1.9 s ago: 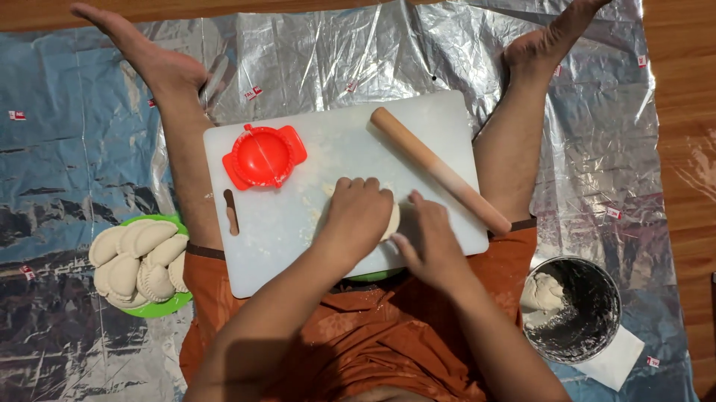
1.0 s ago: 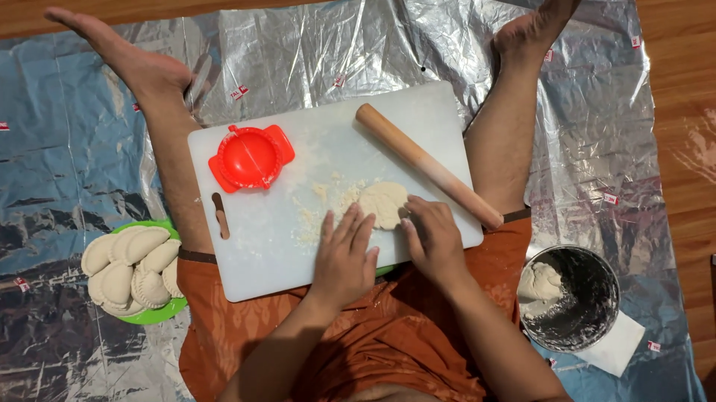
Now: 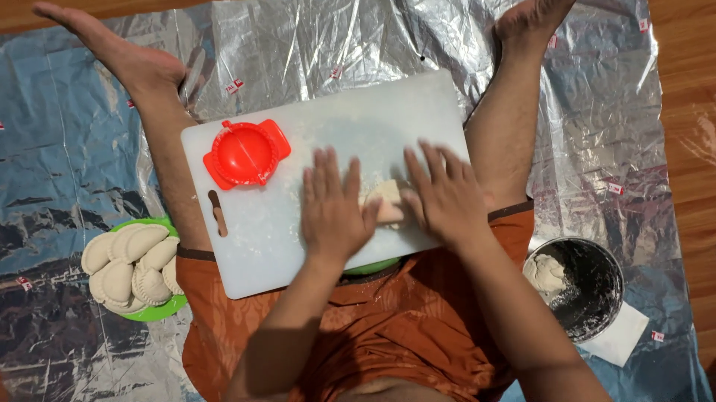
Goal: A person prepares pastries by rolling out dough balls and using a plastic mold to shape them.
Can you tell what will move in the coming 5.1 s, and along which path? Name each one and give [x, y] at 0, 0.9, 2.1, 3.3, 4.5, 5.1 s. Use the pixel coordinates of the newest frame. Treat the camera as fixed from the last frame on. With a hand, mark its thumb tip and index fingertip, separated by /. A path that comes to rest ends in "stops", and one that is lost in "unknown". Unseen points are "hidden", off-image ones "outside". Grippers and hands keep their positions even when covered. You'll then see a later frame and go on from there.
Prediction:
wooden rolling pin: [394, 211] [394, 184] [397, 195] [391, 201] [426, 143] [439, 141]
flat dough round (pastry): [387, 204] [387, 204] [387, 204] [387, 204] [398, 214] [396, 222]
left hand: [382, 196]/[354, 158] [372, 141]/[342, 102] [378, 156]/[349, 111] [376, 167]/[337, 125] [393, 203]/[385, 178] [387, 211]/[391, 203]
right hand: [406, 193]/[408, 152] [406, 135]/[415, 106] [413, 145]/[434, 110] [396, 156]/[410, 120] [431, 161]/[450, 142] [412, 219]/[413, 204]

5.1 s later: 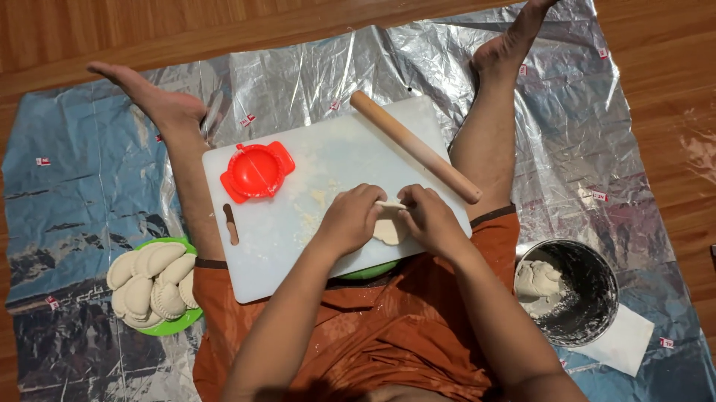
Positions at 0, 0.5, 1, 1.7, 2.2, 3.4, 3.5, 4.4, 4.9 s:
wooden rolling pin: [415, 147] [415, 147] [415, 147] [415, 147] [415, 147] [415, 147] [414, 138] [384, 185] [382, 194]
flat dough round (pastry): [389, 220] [391, 199] [389, 212] [384, 213] [381, 217] [388, 209] stops
left hand: [379, 207]/[383, 201] [371, 198]/[380, 190] [378, 243]/[370, 210] [381, 237]/[368, 203] [380, 236]/[368, 196] [397, 234]/[391, 199] [396, 234]/[389, 199] [366, 176]/[336, 143] [367, 200]/[339, 168]
right hand: [402, 215]/[402, 201] [412, 199]/[405, 196] [416, 174]/[410, 157] [384, 194]/[381, 189] [380, 200]/[370, 184] [440, 180]/[459, 160] [440, 181]/[455, 162] [399, 167]/[414, 139] [408, 193]/[417, 158]

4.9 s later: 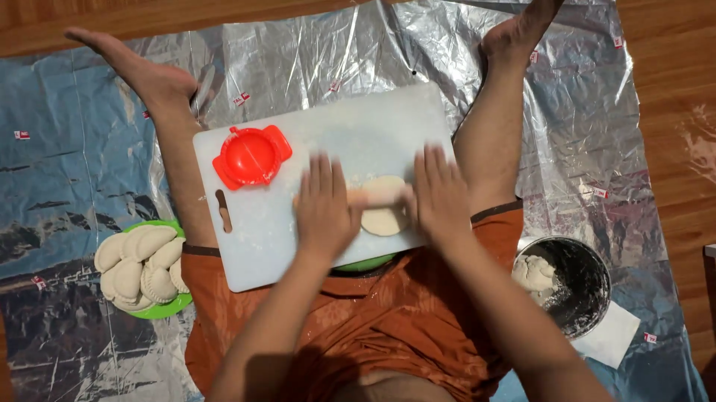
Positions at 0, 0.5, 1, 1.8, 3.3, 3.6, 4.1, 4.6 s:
wooden rolling pin: [380, 195] [381, 226] [380, 209] [410, 142] stops
red plastic pastry mold: [252, 156] [252, 156] [252, 156] [245, 170] [293, 201] stops
flat dough round (pastry): [384, 205] [384, 205] [384, 205] [382, 220] [389, 204] [372, 214] [286, 208] [277, 204]
left hand: [363, 198]/[336, 163] [362, 250]/[336, 215] [361, 212]/[332, 178] [227, 179]/[207, 174] [369, 200]/[376, 193] [361, 203]/[359, 189] [265, 197]/[256, 174] [270, 197]/[250, 187]
right hand: [406, 191]/[417, 155] [408, 251]/[418, 214] [406, 209]/[412, 175] [382, 245]/[380, 223] [408, 198]/[406, 197] [391, 214]/[393, 180] [308, 201]/[315, 183] [308, 196]/[314, 189]

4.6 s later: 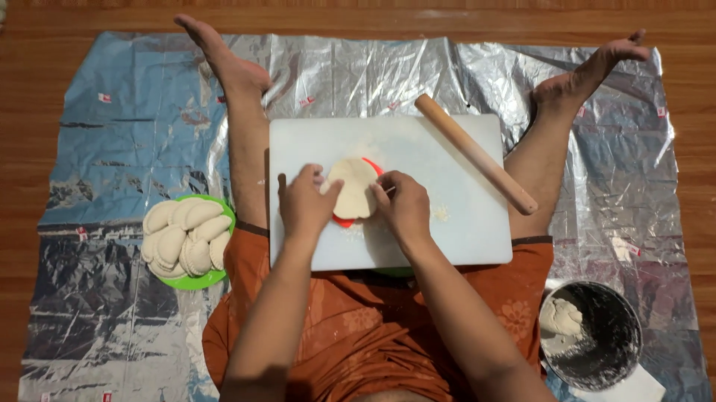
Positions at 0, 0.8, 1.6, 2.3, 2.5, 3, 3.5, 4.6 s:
red plastic pastry mold: [355, 192] [357, 189] [386, 219] [414, 221] [410, 225] [414, 237] [416, 238] [404, 171]
flat dough round (pastry): [352, 188] [356, 187] [385, 220] [418, 217] [413, 220] [419, 231] [425, 229] hidden
left hand: [340, 183]/[321, 171] [344, 175]/[332, 173] [386, 206]/[378, 201] [418, 235]/[413, 211] [413, 239]/[410, 210] [422, 268]/[416, 229] [423, 261]/[416, 228] [414, 174]/[402, 163]
right hand: [375, 189]/[380, 184] [368, 176]/[378, 165] [392, 201]/[406, 186] [448, 231]/[443, 211] [456, 251]/[436, 210] [419, 254]/[431, 214] [427, 238]/[434, 193] [419, 208]/[426, 194]

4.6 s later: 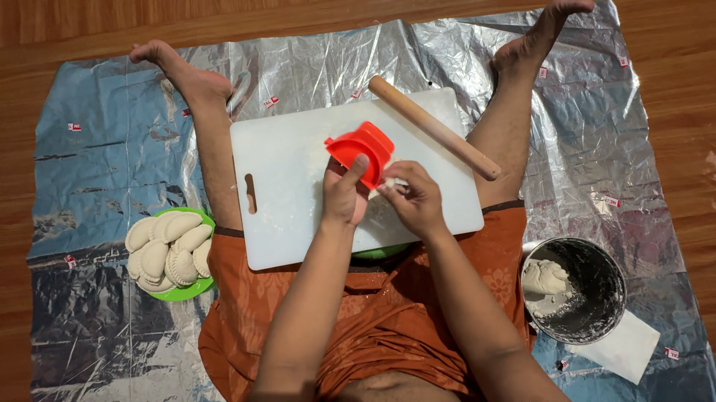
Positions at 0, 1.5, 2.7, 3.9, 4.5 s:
red plastic pastry mold: [361, 153] [357, 206] [292, 149] stops
flat dough round (pastry): hidden [347, 238] [143, 265] hidden hidden
small dough ball: [394, 184] hidden hidden [598, 286] hidden
left hand: [367, 153]/[356, 145] [336, 227]/[344, 223] [170, 255]/[144, 265] [566, 286]/[570, 274] [542, 293]/[550, 262]
right hand: [380, 186]/[384, 172] [359, 185]/[358, 183] [354, 183]/[352, 169] [591, 286]/[607, 271] [536, 297]/[543, 274]

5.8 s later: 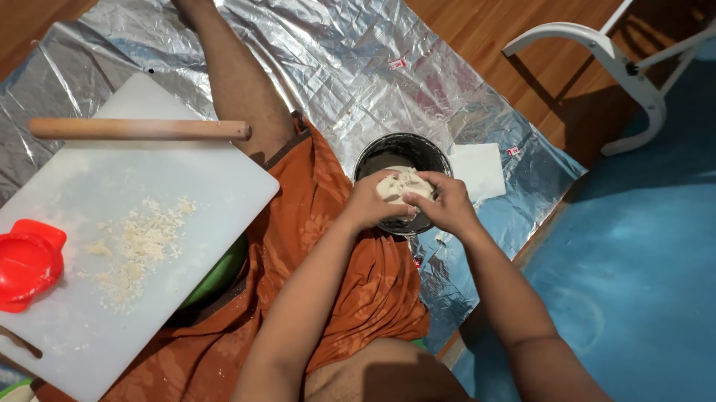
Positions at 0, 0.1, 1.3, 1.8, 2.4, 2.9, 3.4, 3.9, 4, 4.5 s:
small dough ball: [420, 188] [422, 189] [253, 205] [73, 320] [108, 268] [133, 233] [17, 313] [92, 255] [121, 232] [69, 272]
left hand: [415, 218]/[402, 180] [414, 218]/[405, 183] [121, 222]/[138, 201] [62, 313]/[60, 286] [22, 258]/[66, 235] outside/[41, 267] [16, 304]/[1, 293] [13, 311]/[79, 245] [15, 307]/[62, 248] [66, 285]/[62, 260]
right hand: [407, 199]/[412, 178] [407, 198]/[411, 181] [258, 153]/[256, 194] [63, 254]/[39, 271] [26, 298]/[20, 269] [109, 236]/[142, 250] [66, 294]/[63, 240] [75, 275]/[77, 236] [93, 239]/[115, 231] [107, 228]/[76, 230]

